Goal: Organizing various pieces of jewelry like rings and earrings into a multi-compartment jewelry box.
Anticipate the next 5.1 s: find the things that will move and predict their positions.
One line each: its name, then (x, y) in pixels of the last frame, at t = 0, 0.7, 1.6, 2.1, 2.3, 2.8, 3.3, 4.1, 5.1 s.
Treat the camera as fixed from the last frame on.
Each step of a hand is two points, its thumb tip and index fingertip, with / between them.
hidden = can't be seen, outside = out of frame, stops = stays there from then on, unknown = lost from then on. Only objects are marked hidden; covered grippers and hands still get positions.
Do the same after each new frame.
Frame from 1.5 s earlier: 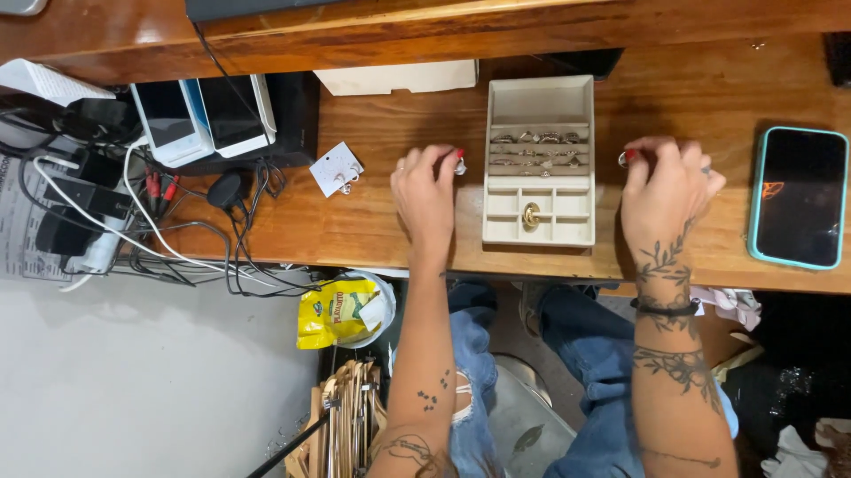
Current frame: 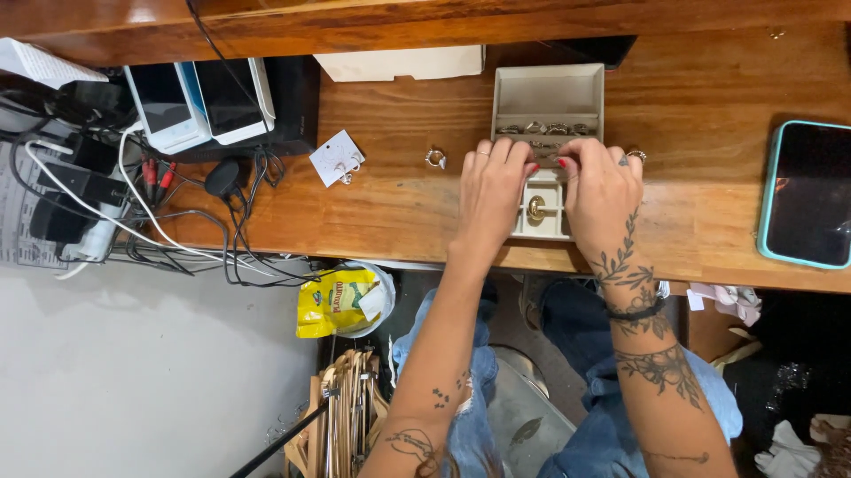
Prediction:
tagged metal ring: hidden (627, 151) hidden hidden hidden hidden hidden (657, 146) (657, 146)
left hand: (536, 166)/(527, 164) (454, 147)/(460, 141) (488, 149)/(492, 138) (508, 160)/(501, 147) (508, 158)/(503, 151) (471, 136)/(468, 131) (479, 129)/(475, 120) (538, 149)/(532, 144) (534, 152)/(535, 138)
right hand: (561, 155)/(565, 155) (645, 135)/(640, 132) (667, 142)/(667, 129) (575, 162)/(578, 152) (576, 158)/(581, 153) (646, 132)/(643, 124) (621, 132)/(627, 121) (569, 143)/(573, 142) (578, 144)/(578, 139)

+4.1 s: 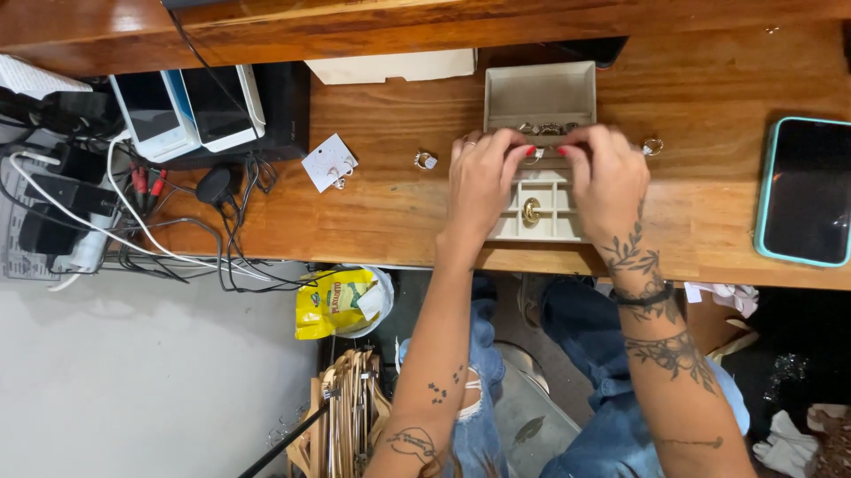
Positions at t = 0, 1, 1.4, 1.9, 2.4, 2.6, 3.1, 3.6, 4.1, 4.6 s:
thin silver ring: hidden hidden hidden hidden hidden hidden (497, 149) (449, 204) hidden hidden
left hand: (531, 151)/(525, 146) (527, 154)/(527, 140) (520, 143)/(521, 136) (430, 129)/(430, 121) (511, 143)/(498, 133) (505, 144)/(493, 135) (506, 139)/(495, 136) (477, 189)/(476, 190) (483, 145)/(477, 146) (505, 171)/(490, 157)
right hand: (562, 145)/(567, 143) (572, 145)/(571, 140) (591, 138)/(593, 135) (632, 120)/(636, 111) (548, 151)/(553, 138) (549, 146)/(557, 141) (550, 146)/(560, 142) (666, 140)/(673, 141) (620, 148)/(632, 143) (574, 131)/(572, 113)

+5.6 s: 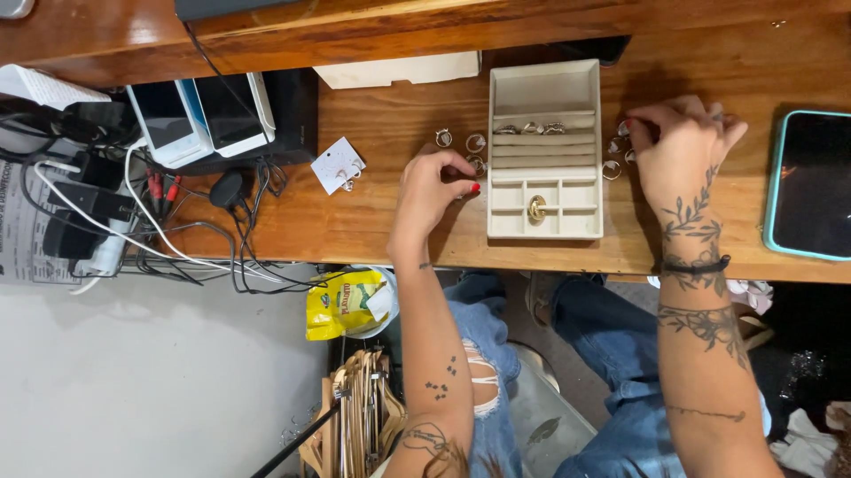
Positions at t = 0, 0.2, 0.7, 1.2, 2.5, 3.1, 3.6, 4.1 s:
tagged metal ring: hidden hidden hidden hidden (439, 122) (467, 128) stops
left hand: (475, 185)/(475, 174) (496, 136)/(501, 128) (528, 141)/(531, 138) (463, 116)/(458, 108) (434, 120)/(429, 111) (456, 115)/(449, 114) (453, 135)/(439, 117) (458, 134)/(451, 115)
right hand: (634, 121)/(639, 109) (601, 109)/(601, 94) (558, 135)/(550, 122) (634, 93)/(634, 84) (560, 177)/(558, 160) (596, 163)/(597, 144) (625, 112)/(635, 85) (621, 94)/(626, 83)

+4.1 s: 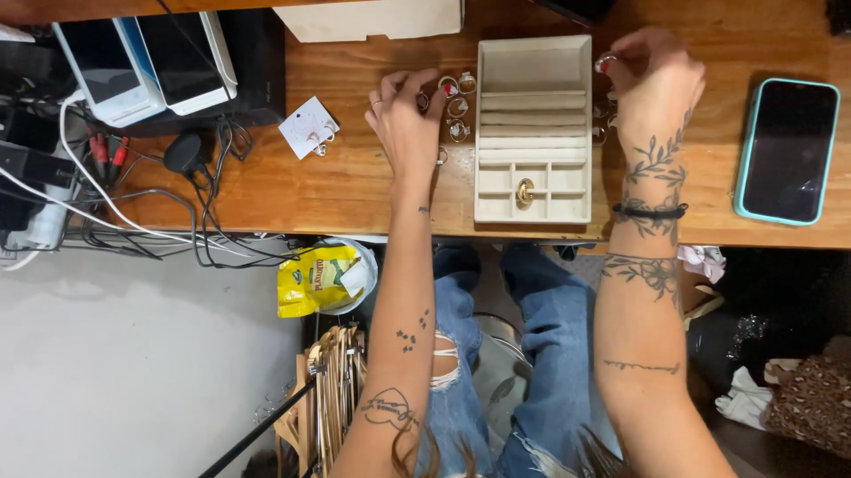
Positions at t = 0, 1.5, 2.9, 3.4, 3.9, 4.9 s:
silver ring with white tag: hidden (423, 94) (402, 98) stops
ornate silver ring: (605, 64) (529, 108) stops
tagged metal ring: (448, 86) (448, 86) (448, 86) (451, 99) (501, 98) (497, 106)
left hand: (440, 95)/(433, 73) (428, 103)/(421, 85) (400, 99)/(391, 90) (445, 96)/(449, 82) (505, 98)/(504, 84) (480, 116)/(497, 107)
right hand: (610, 56)/(617, 44) (620, 97)/(629, 83) (576, 87)/(571, 73) (593, 74)/(586, 65) (574, 82)/(568, 75) (518, 105)/(513, 97)

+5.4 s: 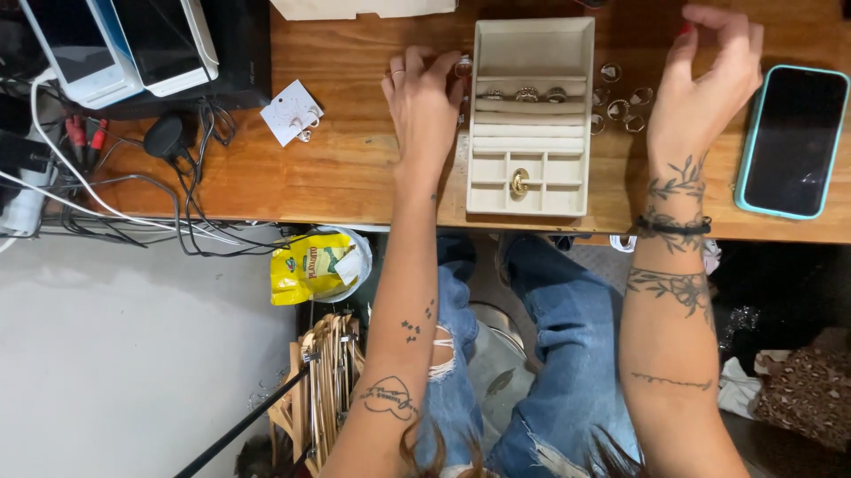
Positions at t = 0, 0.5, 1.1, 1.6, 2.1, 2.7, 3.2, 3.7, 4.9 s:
tagged metal ring: (463, 64) (558, 89) (583, 91) (559, 93) hidden hidden hidden hidden hidden
left hand: (459, 78)/(454, 52) (563, 100)/(551, 71) (521, 104)/(530, 81) (508, 96)/(540, 84) (489, 74)/(498, 56) (383, 79)/(386, 68) (443, 76)/(445, 73) (565, 94)/(565, 79) (425, 92)/(430, 83)
right hand: (690, 31)/(691, 13) (565, 72)/(559, 57) (596, 95)/(579, 82) (586, 95)/(558, 86) (728, 25)/(724, 17) (609, 73)/(619, 54) (567, 91)/(570, 75) (616, 57)/(614, 41) (611, 71)/(625, 59)

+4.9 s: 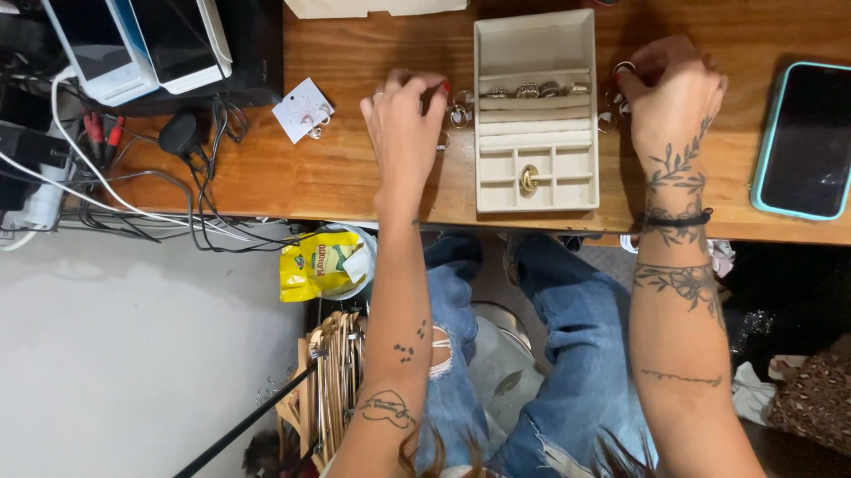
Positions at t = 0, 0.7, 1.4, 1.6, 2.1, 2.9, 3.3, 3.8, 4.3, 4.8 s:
silver ring with white tag: (624, 69) (579, 120) hidden hidden hidden (572, 126) stops
thin silver ring: (441, 141) (445, 137) (541, 130) hidden hidden hidden hidden (549, 126) stops
left hand: (437, 90)/(441, 82) (447, 143)/(438, 132) (540, 124)/(534, 123) (549, 122)/(540, 122) (550, 124)/(554, 124) (545, 125)/(547, 120) (552, 135)/(551, 126) (383, 95)/(388, 77) (408, 112)/(398, 101) (419, 102)/(411, 100)
right hand: (624, 69)/(639, 57) (580, 115)/(590, 115) (578, 132)/(581, 121) (566, 134)/(561, 115) (564, 132)/(562, 124) (661, 72)/(653, 58) (656, 76)/(646, 64) (626, 107)/(643, 82) (572, 103)/(585, 101) (521, 133)/(527, 127)

